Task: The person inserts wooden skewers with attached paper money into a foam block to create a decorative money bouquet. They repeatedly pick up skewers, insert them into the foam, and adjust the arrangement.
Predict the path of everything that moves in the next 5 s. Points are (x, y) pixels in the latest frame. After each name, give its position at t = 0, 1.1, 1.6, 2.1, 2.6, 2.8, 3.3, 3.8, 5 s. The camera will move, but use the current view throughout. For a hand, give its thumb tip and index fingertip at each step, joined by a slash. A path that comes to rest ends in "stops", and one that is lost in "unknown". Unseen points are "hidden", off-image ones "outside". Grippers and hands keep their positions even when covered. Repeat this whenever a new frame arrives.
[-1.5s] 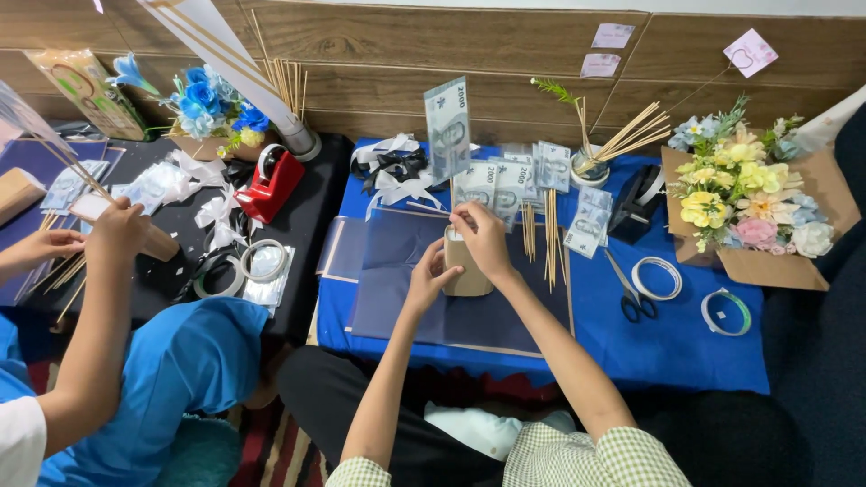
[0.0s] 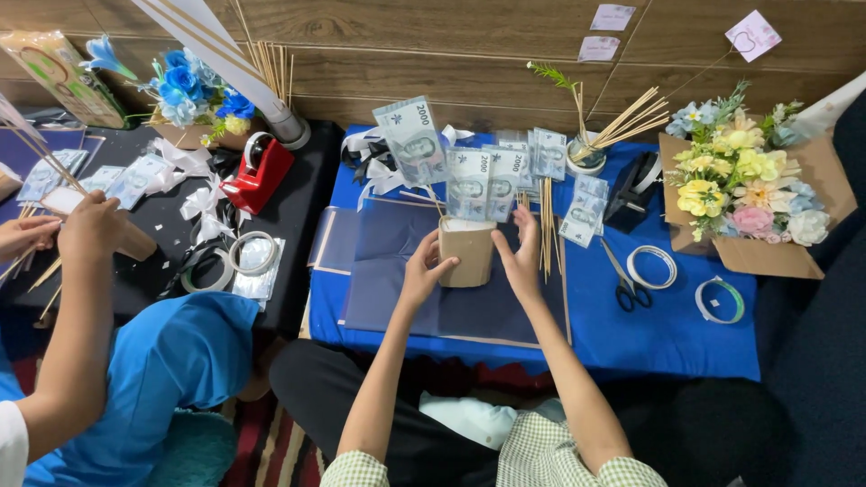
banknote on a wooden skewer: (411, 142) (418, 151) (407, 151) (404, 150) (408, 147) (401, 152) (411, 159) (409, 148) (421, 123)
left hand: (463, 260)/(445, 226) (445, 207)/(444, 201) (457, 211)/(439, 193) (467, 214)/(443, 187) (480, 212)/(465, 193) (475, 213)/(458, 191) (466, 211)/(453, 208) (466, 210)/(447, 194) (445, 198)/(440, 195)
right hand: (494, 228)/(521, 205) (465, 247)/(492, 214) (465, 250)/(493, 217) (466, 249)/(494, 214) (466, 248)/(489, 215) stops

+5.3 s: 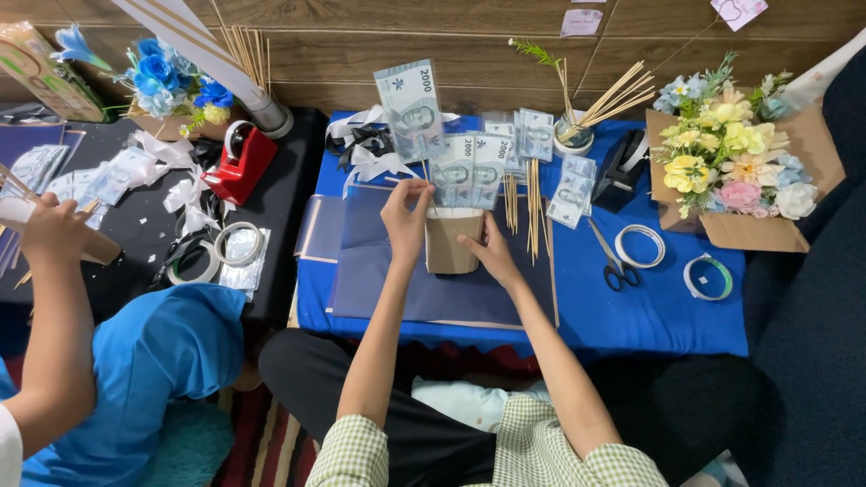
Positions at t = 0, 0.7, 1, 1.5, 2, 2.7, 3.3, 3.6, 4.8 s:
banknote on a wooden skewer: (411, 111) (409, 118) (409, 117) (414, 128) (415, 137) (423, 138) (419, 153) (420, 165) (427, 182)
left hand: (434, 185)/(428, 184) (431, 189)/(426, 186) (432, 191)/(428, 190) (434, 198)/(429, 199) (435, 207)/(430, 209) (432, 159)/(421, 154) (426, 173)/(420, 177) (426, 185)/(420, 177) (433, 196)/(429, 193)

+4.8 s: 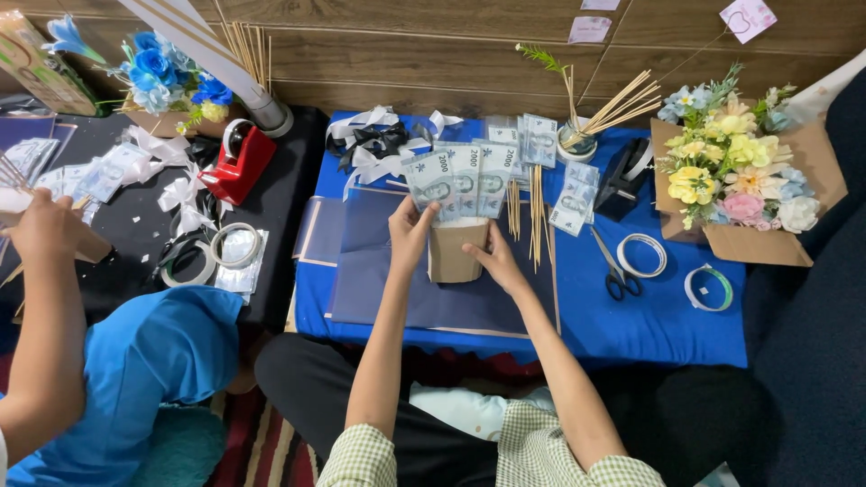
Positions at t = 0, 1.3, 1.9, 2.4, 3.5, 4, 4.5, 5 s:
banknote on a wooden skewer: (432, 187) (430, 180) (431, 181) (437, 169) stops
left hand: (438, 202)/(433, 198) (448, 195)/(437, 185) (395, 154)/(448, 169) (418, 187)/(429, 171) (457, 241)/(445, 213) stops
right hand: (456, 241)/(479, 208) (455, 240)/(479, 207) (454, 239)/(479, 209) (457, 233)/(483, 206) (479, 189)/(484, 179) (479, 189)/(480, 181) (483, 192)/(483, 179) (490, 183)/(519, 151)

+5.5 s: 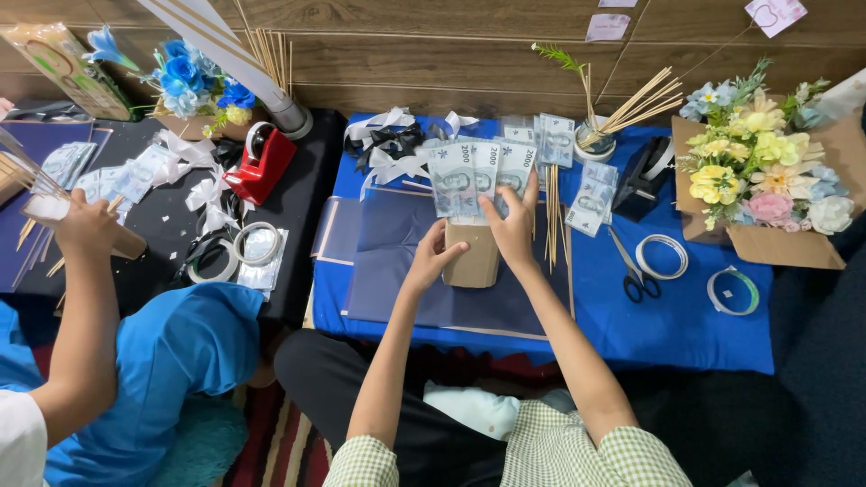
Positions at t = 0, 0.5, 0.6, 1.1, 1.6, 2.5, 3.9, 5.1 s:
right hand: (481, 198)/(493, 195) (477, 198)/(487, 194) (475, 198)/(485, 192) (473, 195)/(478, 187) (476, 196)/(489, 184) (487, 190)/(493, 180) (473, 210)/(469, 182) (550, 157)/(513, 160)

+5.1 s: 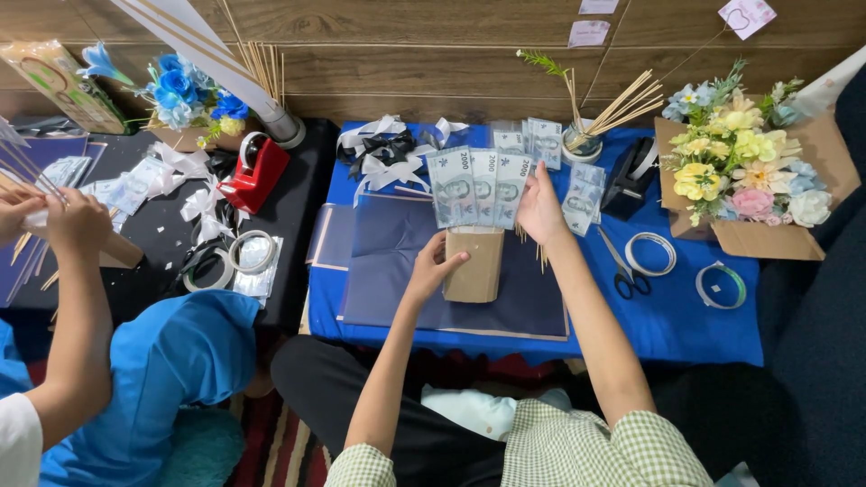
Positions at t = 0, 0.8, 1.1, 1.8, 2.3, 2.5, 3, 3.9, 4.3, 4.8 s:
foam block wrapped in brown cardboard: (474, 265) (471, 258) (471, 257) (473, 246) (476, 265) (473, 263) (471, 259) (470, 257) (472, 258) (463, 257)
banknote on a wooden skewer: (452, 187) (446, 182) (449, 182) (495, 165) (506, 189) (495, 189) (486, 189) (484, 190) (488, 187) (495, 178)
banknote on a wooden skewer: (544, 143) (544, 143) (544, 143) (544, 143) (544, 143) (544, 143) (544, 143) (538, 142) (525, 128) (542, 155)
left hand: (473, 254)/(459, 229) (470, 246)/(454, 224) (473, 246)/(448, 219) (465, 245)/(458, 230) (468, 263)/(460, 250) (463, 262)/(458, 256) (463, 257)/(456, 256) (463, 256)/(454, 257) (463, 256)/(454, 252) (460, 263)/(449, 242)
right hand: (540, 159)/(504, 163) (497, 249)/(498, 232) (479, 265)/(494, 239) (489, 263)/(486, 242) (490, 270)/(499, 253) (503, 264)/(498, 255) (526, 217)/(531, 219) (514, 207)/(523, 206) (527, 199)/(525, 202) (530, 216)/(526, 210)

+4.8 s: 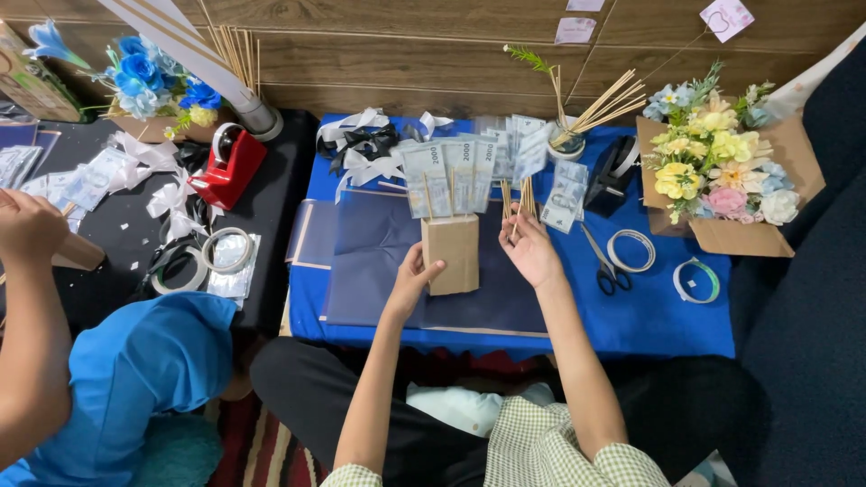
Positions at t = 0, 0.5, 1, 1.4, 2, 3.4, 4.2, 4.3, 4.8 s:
banknote on a wooden skewer: (532, 152) (556, 119) (537, 118) (527, 120) (529, 123) (532, 138) (521, 142) (522, 146) (532, 154)
right hand: (518, 213)/(514, 207) (481, 196)/(486, 192) (477, 203)/(481, 199) (477, 207)/(480, 204) (478, 211)/(480, 208) (489, 200)/(488, 207) (482, 205)/(481, 213) stops

